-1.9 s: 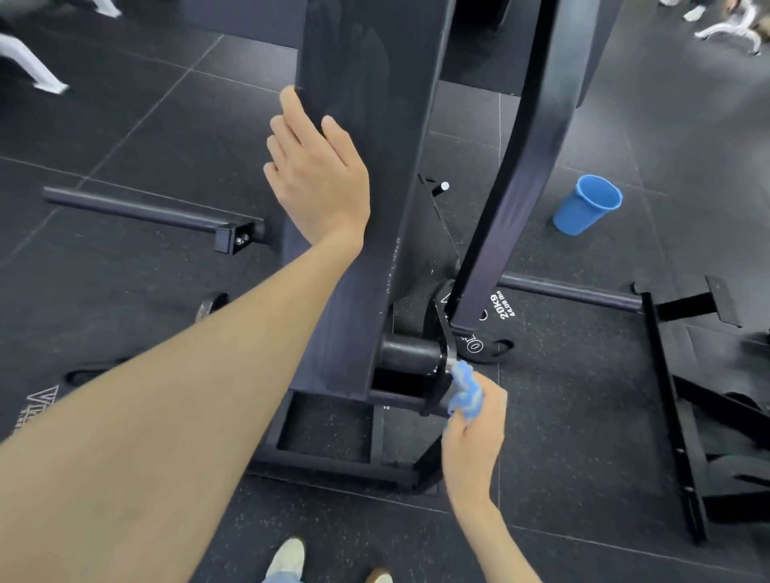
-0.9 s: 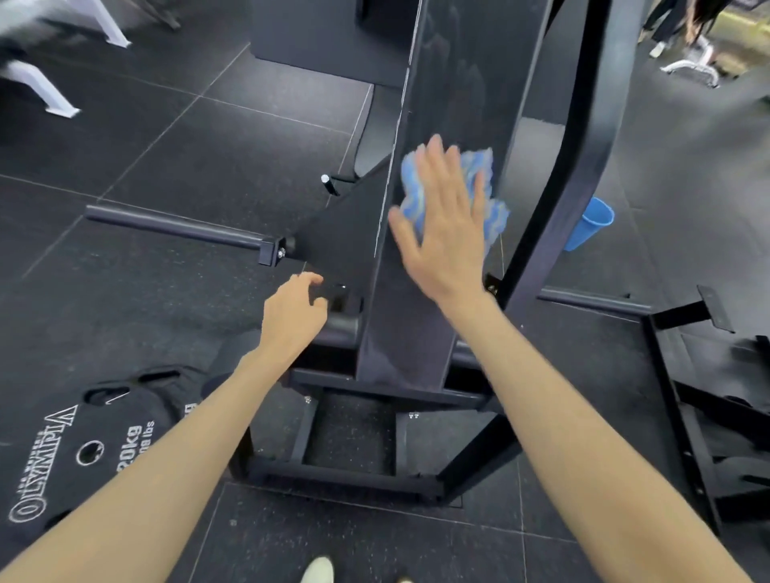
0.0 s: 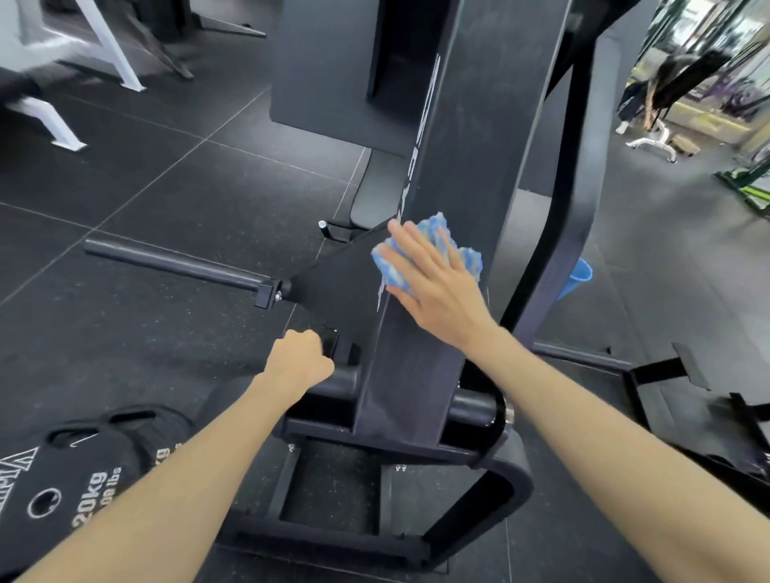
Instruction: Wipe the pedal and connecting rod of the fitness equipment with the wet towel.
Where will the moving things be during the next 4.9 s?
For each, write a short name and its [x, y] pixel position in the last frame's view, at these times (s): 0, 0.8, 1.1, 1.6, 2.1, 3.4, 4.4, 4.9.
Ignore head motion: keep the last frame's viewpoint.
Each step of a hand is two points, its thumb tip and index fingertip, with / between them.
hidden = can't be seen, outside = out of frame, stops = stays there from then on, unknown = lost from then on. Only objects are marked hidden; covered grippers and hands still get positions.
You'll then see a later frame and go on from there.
blue and white striped towel: [427, 252] [397, 400] [335, 350] [331, 416] [350, 419] [336, 425] [404, 473] [445, 366]
left hand: [310, 360]/[312, 353] [276, 374]/[270, 353] [255, 394]/[258, 383] [279, 370]/[279, 377] [292, 376]/[286, 374] [255, 409]/[263, 390] [315, 388]/[319, 363] [328, 369]/[316, 359]
right hand: [393, 275]/[387, 245] [388, 412]/[362, 380] [310, 358]/[302, 338] [302, 422]/[302, 409] [318, 416]/[331, 424] [316, 436]/[319, 401] [403, 477]/[407, 464] [425, 358]/[450, 326]

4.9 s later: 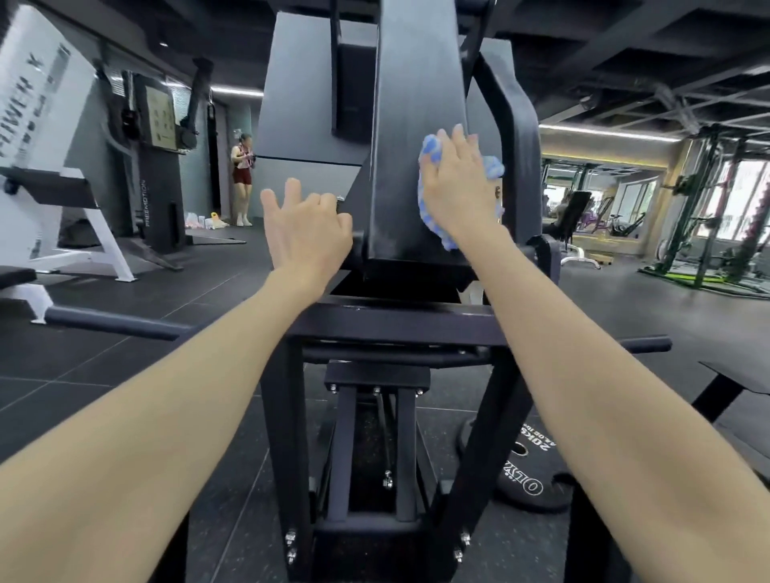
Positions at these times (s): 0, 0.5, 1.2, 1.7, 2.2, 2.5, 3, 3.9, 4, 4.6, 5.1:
blue and white striped towel: [455, 183] [417, 221] [513, 258] [529, 265] [516, 323] [501, 328] [345, 316] [300, 387] [286, 369] [279, 399] [291, 466]
left hand: [328, 205]/[314, 221] [325, 213]/[315, 217] [330, 211]/[315, 222] [326, 214]/[313, 224] [325, 215]/[312, 226] [321, 216]/[318, 225] [250, 250]/[262, 263] [201, 296]/[229, 294] [197, 298]/[225, 299] [187, 435]/[132, 431] [178, 459]/[132, 452]
right hand: [429, 152]/[443, 122] [364, 216]/[376, 195] [493, 269]/[497, 234] [503, 291]/[504, 251] [483, 292]/[487, 306] [466, 297]/[478, 319] [299, 303]/[310, 305] [302, 411]/[269, 377] [280, 387]/[252, 360] [257, 417]/[220, 404] [284, 489]/[252, 478]

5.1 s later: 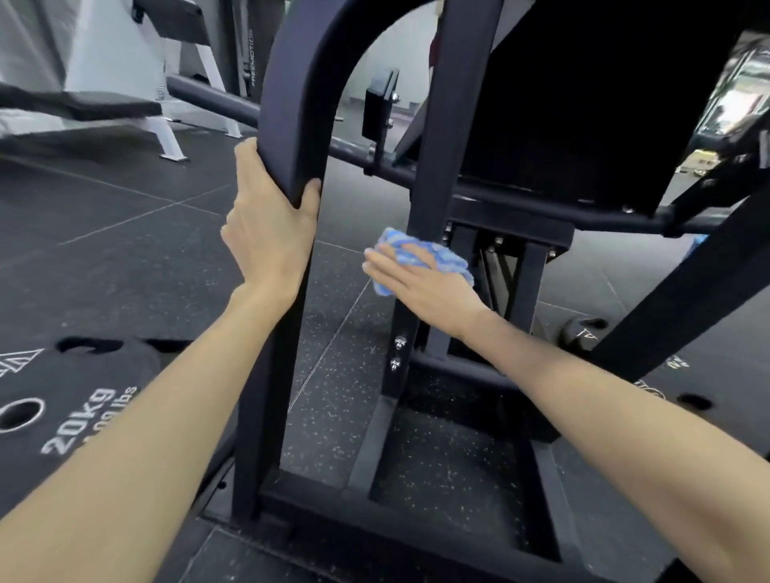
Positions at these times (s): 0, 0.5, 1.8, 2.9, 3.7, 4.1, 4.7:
blue and white striped towel: [419, 260] [418, 283] [451, 177] outside outside [749, 60] outside
left hand: [309, 178]/[259, 154] [295, 273]/[246, 246] [427, 42]/[443, 78] [423, 37]/[461, 59] [431, 17]/[454, 53] [443, 36]/[429, 50] outside
right hand: [407, 282]/[373, 261] [412, 295]/[390, 278] [475, 150]/[468, 137] [626, 13]/outside outside outside outside

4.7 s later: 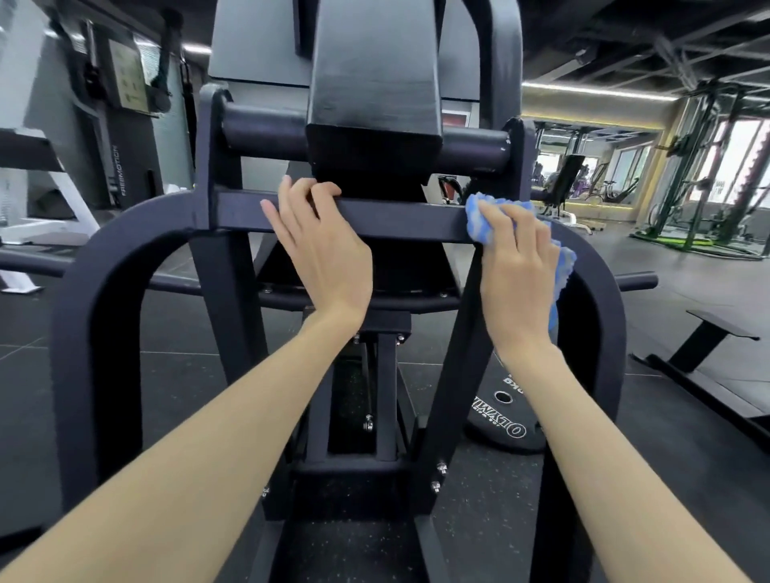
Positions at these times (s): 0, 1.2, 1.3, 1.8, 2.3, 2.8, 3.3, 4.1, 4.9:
blue and white striped towel: [523, 246] [480, 341] [478, 339] [520, 282] [498, 298] [458, 405] [487, 321] [457, 380] [438, 431]
left hand: [319, 225]/[330, 196] [446, 236]/[443, 200] [437, 247]/[442, 195] [430, 346]/[448, 284] [387, 392]/[402, 355] [357, 449]/[355, 452] [389, 387]/[397, 412] [364, 449]/[376, 449] [362, 457]/[368, 450]
right hand: [501, 244]/[491, 203] [442, 359]/[437, 333] [439, 343]/[431, 323] [505, 300]/[501, 258] [461, 313]/[465, 302] [433, 429]/[431, 421] [480, 342]/[479, 302] [429, 396]/[411, 385] [421, 452]/[412, 448]

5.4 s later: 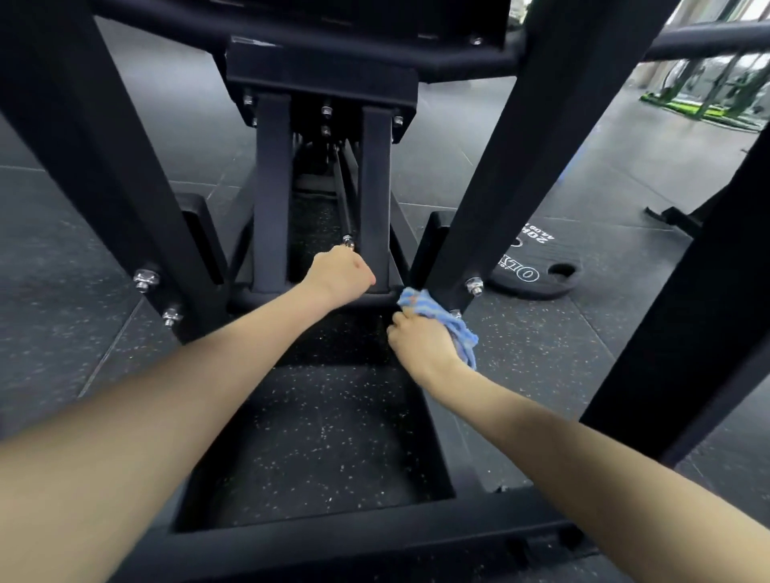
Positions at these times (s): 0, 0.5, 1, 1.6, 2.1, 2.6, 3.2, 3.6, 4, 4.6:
blue and white striped towel: [440, 321] [472, 360] [444, 318] [479, 264] [493, 265] [508, 245] [517, 234] [445, 370] [415, 367] [451, 433]
left hand: [364, 273]/[373, 280] [383, 270]/[418, 260] [411, 277]/[451, 256] [417, 255]/[460, 222] [427, 245]/[468, 190] [432, 249]/[472, 186] [429, 257]/[475, 188] [406, 294]/[449, 248] [369, 336]/[408, 313] [392, 395]/[415, 385]
right hand: [409, 337]/[403, 334] [453, 341]/[432, 340] [454, 309]/[472, 277] [504, 263]/[536, 213] [535, 233]/[525, 213] [549, 182]/[526, 228] [563, 175]/[519, 206] [456, 330]/[445, 333] [414, 400]/[402, 373] [439, 450]/[430, 419]

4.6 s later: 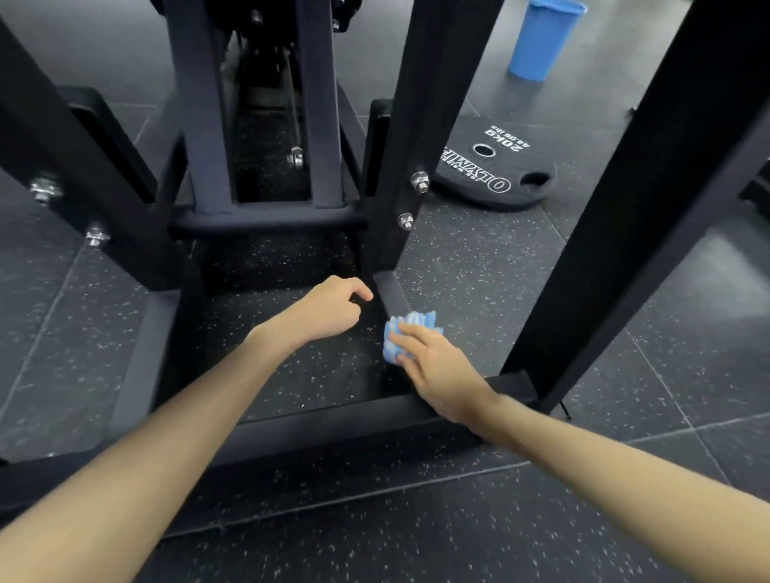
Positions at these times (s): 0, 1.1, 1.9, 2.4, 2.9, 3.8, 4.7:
blue and white striped towel: [409, 335] [399, 393] [47, 461] [78, 468] [133, 345] [156, 443] [293, 421]
left hand: [347, 304]/[372, 295] [278, 334]/[309, 313] outside outside [41, 438]/[71, 407] [57, 393]/[100, 355] [181, 391]/[224, 381]
right hand: [396, 351]/[391, 327] [400, 422]/[375, 389] [36, 511]/[8, 499] [97, 546]/[75, 539] [122, 371]/[94, 350] [165, 452]/[151, 444] [260, 407]/[269, 414]

